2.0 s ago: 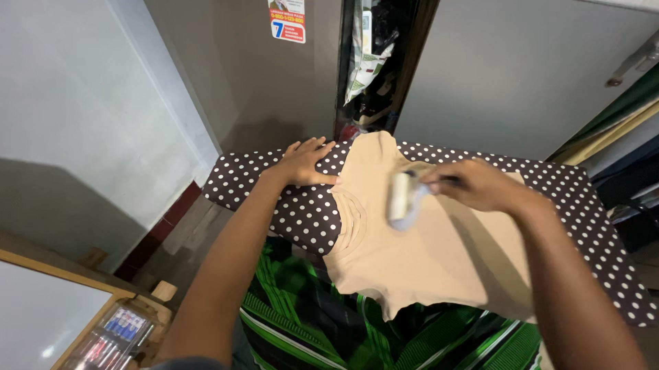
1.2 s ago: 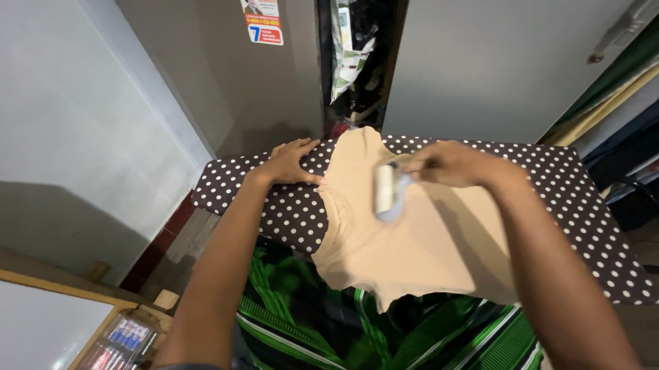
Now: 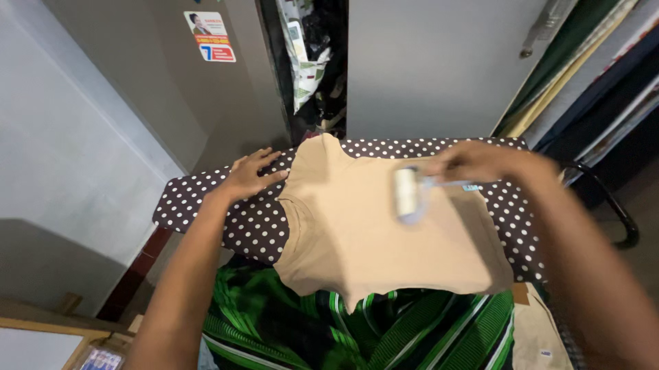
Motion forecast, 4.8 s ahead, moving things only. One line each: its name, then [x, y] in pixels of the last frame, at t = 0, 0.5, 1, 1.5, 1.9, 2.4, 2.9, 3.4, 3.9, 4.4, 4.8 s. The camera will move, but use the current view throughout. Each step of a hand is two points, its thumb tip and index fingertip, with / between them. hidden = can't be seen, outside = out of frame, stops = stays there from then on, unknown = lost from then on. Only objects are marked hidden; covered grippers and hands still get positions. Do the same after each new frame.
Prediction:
lint roller with pale blue handle: [411, 193] [330, 191] [380, 183] [291, 175] [335, 178] [302, 174] [292, 174] [288, 178] [289, 191] [307, 202] [300, 182]
beige T-shirt: [385, 226] [385, 226] [385, 226] [385, 226] [385, 226] [402, 229] [399, 229] [400, 231] [396, 232] [390, 223] [385, 228]
left hand: [285, 174]/[278, 153] [290, 191]/[288, 175] [316, 228]/[309, 211] [313, 231]/[307, 223] [305, 218]/[305, 215] [308, 158]/[307, 152] [311, 161]/[306, 151] [310, 162]/[306, 152] [311, 164]/[305, 151] [305, 161]/[305, 151] [301, 158]/[303, 156]
right hand: [439, 181]/[432, 179] [348, 180]/[337, 173] [405, 170]/[394, 166] [311, 164]/[306, 161] [346, 159]/[342, 157] [312, 182]/[311, 173] [303, 182]/[303, 174] [302, 185]/[303, 177] [306, 185]/[304, 179] [329, 198]/[325, 190] [321, 172]/[313, 167]

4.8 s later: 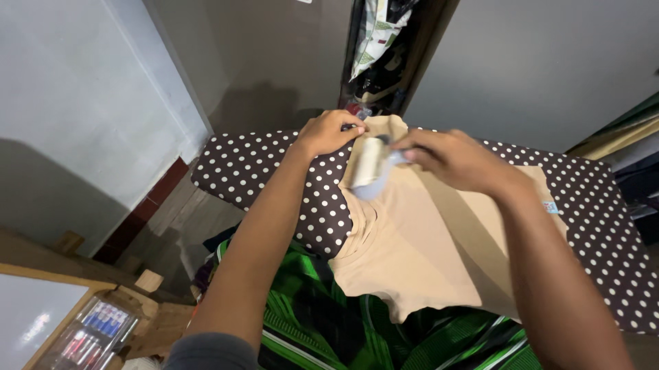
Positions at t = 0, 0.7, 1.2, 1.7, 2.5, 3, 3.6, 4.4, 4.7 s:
lint roller with pale blue handle: [372, 165] [367, 167] [362, 169] [441, 185] [451, 189] [344, 186] [348, 160] [350, 156] [329, 172]
beige T-shirt: [451, 232] [456, 230] [454, 228] [450, 225] [450, 225] [450, 225] [431, 240] [433, 237] [428, 239]
left hand: [363, 131]/[363, 128] [363, 130]/[365, 124] [361, 130]/[362, 124] [365, 143]/[361, 126] [365, 145]/[363, 123] [353, 110]/[361, 123] [342, 94]/[357, 134] stops
right hand: [403, 160]/[390, 151] [393, 164]/[383, 157] [392, 164]/[380, 158] [474, 178]/[455, 170] [476, 180]/[465, 176] [377, 177]/[360, 170] [360, 144]/[353, 140] [363, 140]/[352, 137] [346, 152]/[333, 150]

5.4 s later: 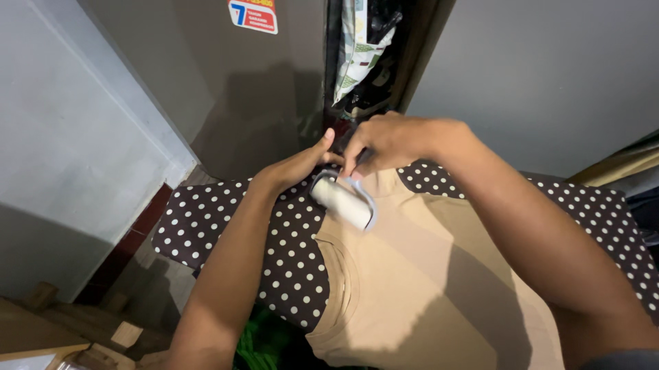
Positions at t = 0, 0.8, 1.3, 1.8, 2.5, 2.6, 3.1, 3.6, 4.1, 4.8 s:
lint roller with pale blue handle: [345, 199] [419, 211] [463, 208] [457, 208] [491, 203] [509, 203] [482, 203] [511, 202] [540, 203] [509, 199]
beige T-shirt: [430, 282] [429, 276] [427, 275] [424, 272] [439, 270] stops
left hand: [326, 130]/[341, 164] [326, 169]/[330, 158] [320, 169]/[324, 166] [319, 171]/[324, 166] [414, 189]/[413, 184] [416, 190]/[412, 185] [413, 189]/[406, 184] [411, 188]/[403, 185] [405, 188]/[397, 183] [408, 184]/[385, 181]
right hand: [355, 184]/[342, 179] [451, 207]/[439, 198] [494, 202]/[478, 194] [490, 201]/[474, 192] [521, 192]/[510, 188] [538, 192]/[523, 184] [517, 195]/[501, 186] [556, 199]/[536, 189] [585, 200]/[565, 191] [558, 195]/[535, 185]

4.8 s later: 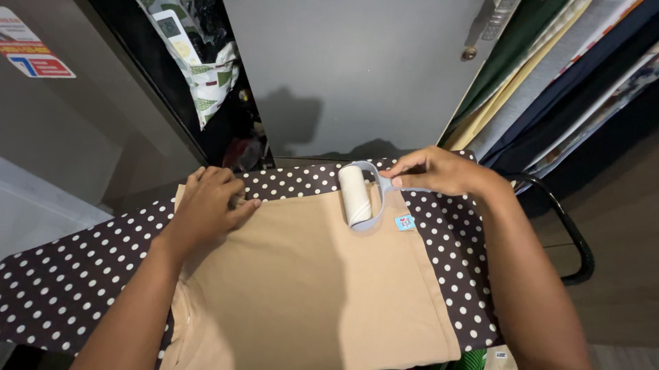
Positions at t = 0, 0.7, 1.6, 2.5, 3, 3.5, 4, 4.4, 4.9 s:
lint roller with pale blue handle: [362, 195] [358, 201] [360, 197] [415, 191] [384, 191] [381, 193] [414, 189] [427, 196] [272, 234]
beige T-shirt: [307, 283] [320, 290] stops
left hand: [255, 204]/[237, 206] [240, 206]/[228, 198] [230, 205]/[218, 198] [278, 220]/[287, 191] [321, 261]/[321, 206] [321, 260]/[319, 207] [319, 261]/[318, 208] [301, 243]/[304, 205] [249, 209]/[249, 200]
right hand: [397, 183]/[385, 176] [384, 186]/[375, 181] [375, 183]/[369, 173] [445, 178]/[433, 171] [412, 181]/[402, 175] [408, 181]/[398, 174] [441, 178]/[432, 172] [461, 183]/[446, 175] [295, 221]/[287, 211]

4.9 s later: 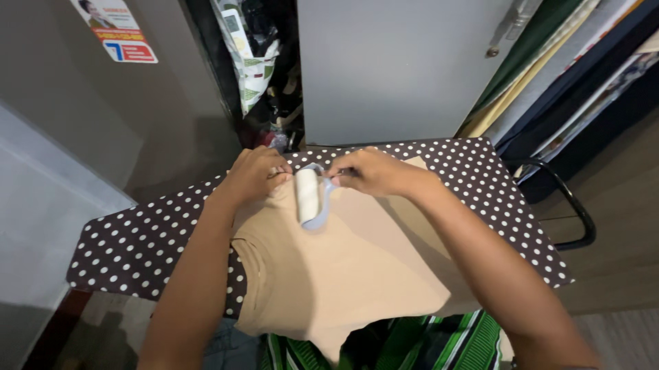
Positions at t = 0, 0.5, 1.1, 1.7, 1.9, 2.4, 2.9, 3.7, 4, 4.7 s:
lint roller with pale blue handle: [313, 195] [422, 180] [413, 176] [361, 178] [427, 169] [354, 176] [375, 171] [312, 195] [376, 172] [389, 186]
left hand: [288, 178]/[287, 171] [291, 174]/[288, 169] [288, 175]/[285, 172] [286, 177]/[285, 173] [285, 177]/[284, 173] [287, 176]/[283, 174] [282, 180]/[277, 177] [276, 185]/[274, 179] [277, 185]/[273, 179] [290, 175]/[288, 156]
right hand: [334, 183]/[326, 177] [449, 166]/[439, 163] [441, 159]/[429, 155] [383, 164]/[372, 158] [449, 153]/[438, 150] [376, 162]/[365, 155] [396, 155]/[384, 151] [335, 179]/[324, 171] [399, 157]/[387, 154] [416, 172]/[399, 164]

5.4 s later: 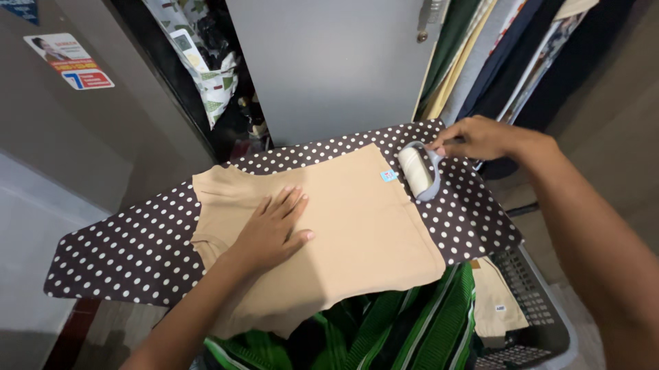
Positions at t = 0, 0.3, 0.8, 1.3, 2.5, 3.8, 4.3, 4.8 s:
lint roller with pale blue handle: [420, 171] [353, 193] [424, 180] [357, 235] [270, 249] [288, 206] [230, 227] [227, 229]
beige T-shirt: [317, 234] [317, 234] [317, 234] [317, 234] [317, 234] [329, 236] [330, 247] [335, 250]
left hand: [308, 236]/[303, 199] [318, 233]/[302, 193] [325, 239]/[303, 200] [322, 230]/[308, 200] [251, 259]/[222, 230] [222, 184]/[213, 175] [219, 180]/[215, 173] [222, 180]/[225, 173]
right hand: [437, 154]/[426, 150] [375, 175]/[363, 170] [446, 164]/[433, 159] [385, 219]/[370, 210] [290, 233]/[280, 226] [302, 189]/[292, 183] [238, 210]/[235, 206] [239, 213]/[234, 208]

